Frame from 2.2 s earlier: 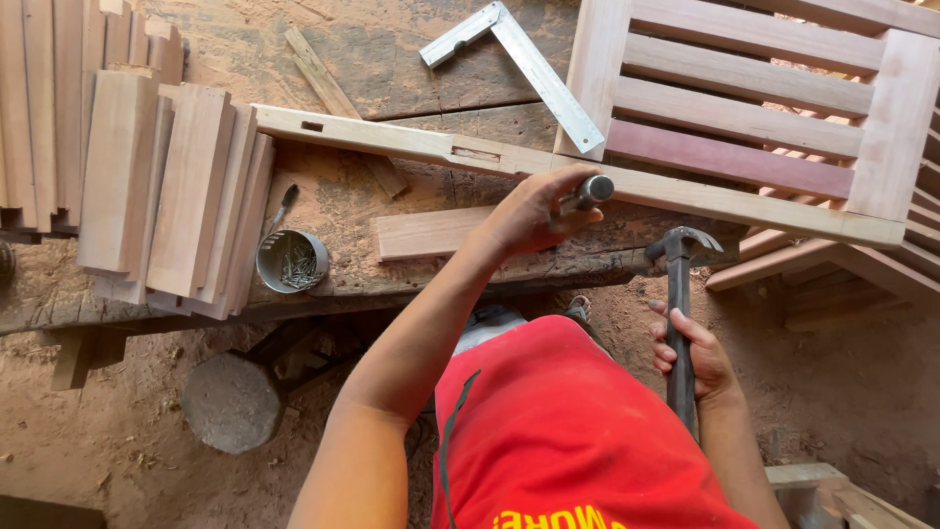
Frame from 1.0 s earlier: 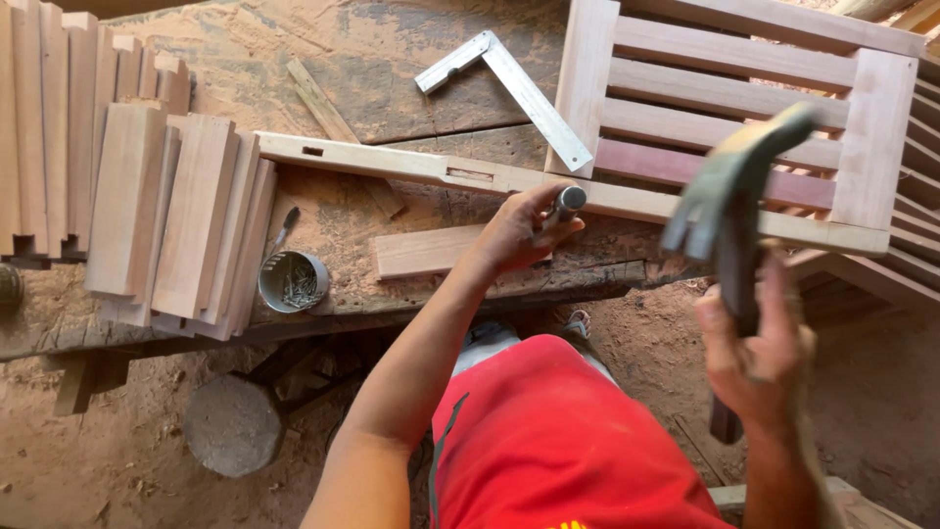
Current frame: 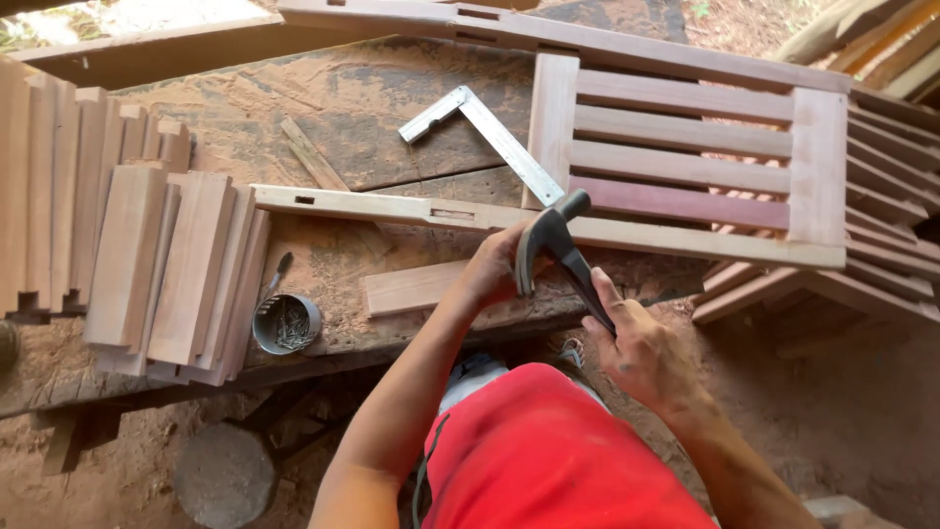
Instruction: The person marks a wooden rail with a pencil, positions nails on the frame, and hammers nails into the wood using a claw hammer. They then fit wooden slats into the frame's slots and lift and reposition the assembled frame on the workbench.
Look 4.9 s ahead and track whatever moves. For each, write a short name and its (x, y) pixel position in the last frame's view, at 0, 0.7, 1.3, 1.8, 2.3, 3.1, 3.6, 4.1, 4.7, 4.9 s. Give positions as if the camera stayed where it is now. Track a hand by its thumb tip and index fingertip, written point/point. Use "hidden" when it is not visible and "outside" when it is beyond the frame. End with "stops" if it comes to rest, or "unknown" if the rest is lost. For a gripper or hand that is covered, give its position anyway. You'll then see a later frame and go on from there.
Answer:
claw hammer with black handle: (585, 282) (578, 283) (613, 324) (603, 325) (605, 325) (603, 325) (616, 326) (824, 337) (778, 319) (631, 299)
chisel with metal-capped handle: hidden hidden (536, 247) (539, 224) (533, 215) (531, 218) (534, 250) (536, 259) stops
left hand: (554, 263)/(553, 237) (539, 262)/(537, 239) (557, 253)/(554, 224) (561, 232)/(553, 194) (553, 227)/(542, 186) (550, 231)/(540, 189) (557, 258)/(549, 226) (553, 268)/(552, 238) stops
right hand: (593, 323)/(600, 272) (579, 331)/(588, 280) (600, 355)/(613, 317) (599, 352)/(610, 317) (599, 354)/(612, 318) (598, 353)/(611, 317) (598, 354)/(612, 316) (789, 336)/(879, 292) (715, 369)/(762, 314) (626, 346)/(649, 294)

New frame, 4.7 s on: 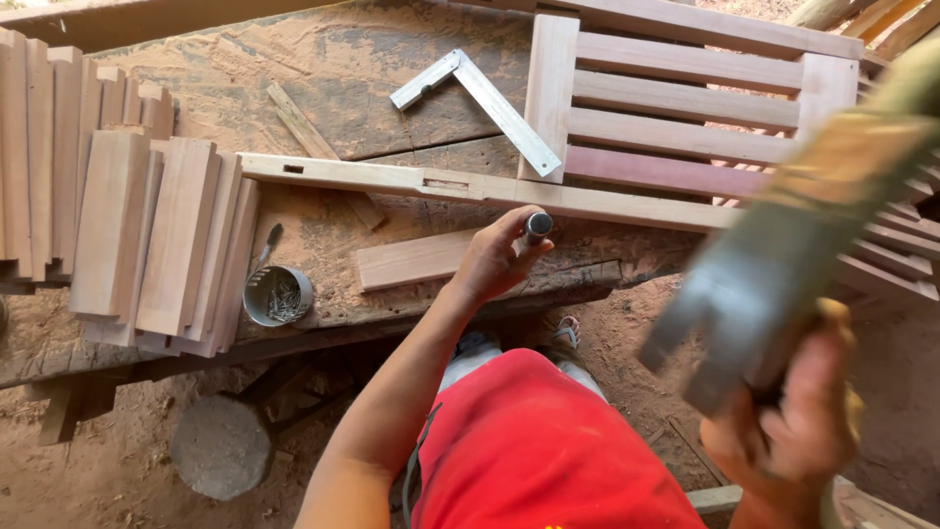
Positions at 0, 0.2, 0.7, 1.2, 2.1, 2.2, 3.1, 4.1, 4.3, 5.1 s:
claw hammer with black handle: (786, 301) (629, 278) (809, 360) (616, 285) (662, 317) (660, 316) (703, 281) (591, 292) (593, 290) (600, 310)
chisel with metal-capped handle: (529, 240) (529, 237) (528, 239) (528, 234) (537, 196) (537, 197) (537, 224) hidden hidden (536, 215)
left hand: (547, 246)/(547, 218) (547, 246)/(546, 216) (548, 244)/(545, 216) (540, 245)/(543, 213) (553, 214)/(548, 165) (552, 216)/(548, 167) (553, 238)/(551, 200) (553, 243)/(553, 209) (553, 250)/(554, 213) (556, 221)/(554, 185)
right hand: (715, 353)/(769, 296) (622, 327)/(649, 274) (681, 355)/(695, 339) (601, 328)/(627, 274) (647, 345)/(675, 293) (646, 345)/(674, 293) (673, 327)/(720, 271) (588, 328)/(599, 277) (593, 333)/(603, 285) (591, 336)/(604, 301)

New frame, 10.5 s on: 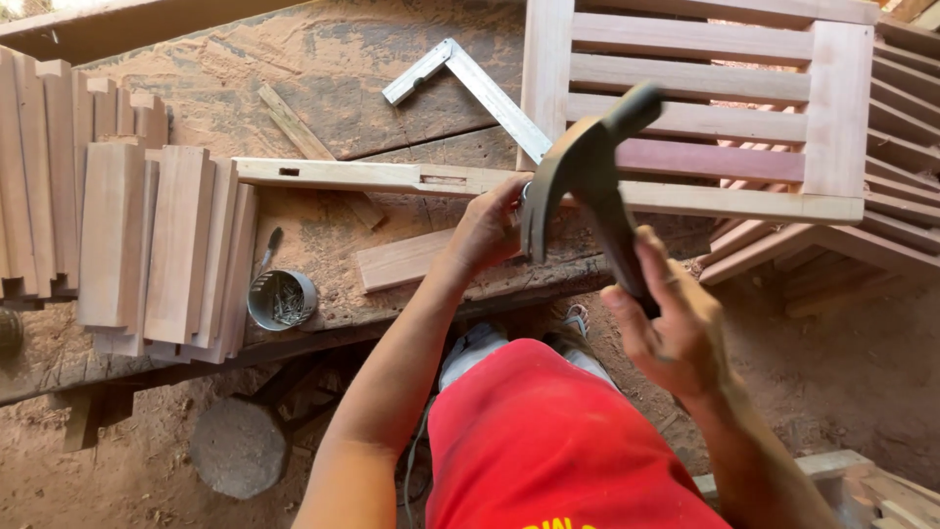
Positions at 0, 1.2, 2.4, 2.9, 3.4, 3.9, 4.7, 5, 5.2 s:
claw hammer with black handle: (620, 242) (642, 252) (633, 253) (643, 250) (668, 242) (601, 251) (721, 265) (591, 263) (573, 255)
left hand: (541, 211)/(547, 176) (543, 215)/(546, 177) (539, 204)/(546, 174) (541, 206)/(549, 177) (542, 218)/(543, 184) (548, 222)/(542, 187) (542, 223)/(545, 190) (531, 207)/(539, 188) (539, 219)/(537, 193)
right hand: (613, 291)/(637, 233) (628, 299)/(661, 237) (621, 294)/(646, 230) (624, 298)/(655, 235) (647, 296)/(684, 237) (600, 298)/(618, 240) (652, 310)/(706, 263) (592, 300)/(602, 246) (582, 294)/(585, 242)

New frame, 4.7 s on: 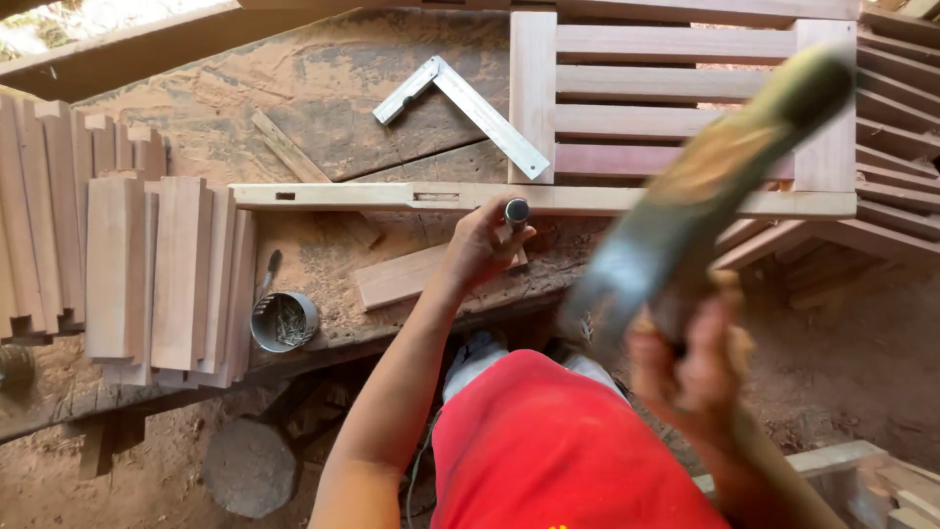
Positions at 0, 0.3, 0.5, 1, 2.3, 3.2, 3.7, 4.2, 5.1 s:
claw hammer with black handle: (687, 272) (571, 274) (556, 266) (597, 295) (634, 319) (634, 327) (633, 327) (630, 323) (581, 269)
chisel with metal-capped handle: (513, 223) (513, 227) (513, 229) (514, 235) (512, 199) (517, 180) (520, 181) (520, 201) (501, 230)
short flat wooden board: (438, 270) (438, 270) (438, 270) (438, 270) (429, 255) (421, 255) stops
left hand: (527, 237)/(528, 204) (514, 221)/(521, 203) (524, 233)/(520, 208) (535, 239)/(531, 209) (538, 203)/(523, 177) (531, 196)/(517, 140) (533, 199)/(522, 143) (532, 215)/(529, 173) (531, 238)/(522, 203)
right hand: (628, 318)/(670, 271) (575, 310)/(581, 257) (567, 304)/(567, 253) (588, 327)/(597, 275) (628, 344)/(640, 313) (625, 354)/(645, 321) (625, 355)/(645, 323) (622, 354)/(643, 316) (587, 315)/(596, 258)

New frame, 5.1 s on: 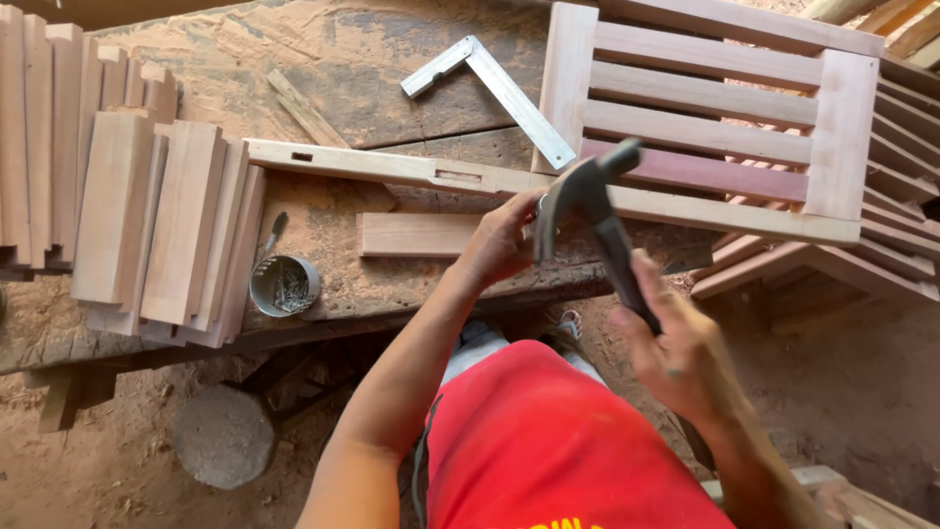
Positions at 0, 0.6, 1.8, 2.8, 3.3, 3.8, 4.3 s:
claw hammer with black handle: (623, 269) (621, 280) (647, 314) (672, 268) (653, 313) (658, 310) (656, 306)
chisel with metal-capped handle: (532, 222) hidden (562, 174) (564, 186) (541, 180) (548, 170) (548, 192)
left hand: (561, 234)/(557, 198) (561, 232)/(560, 197) (575, 193)/(574, 152) (572, 209)/(574, 153) (555, 197)/(555, 144) (559, 191)/(562, 130) (553, 212)/(559, 157)
right hand: (622, 316)/(641, 260) (621, 319)/(639, 261) (627, 332)/(646, 294) (662, 298)/(670, 262) (642, 343)/(670, 302) (642, 338)/(673, 294) (642, 335)/(671, 289)

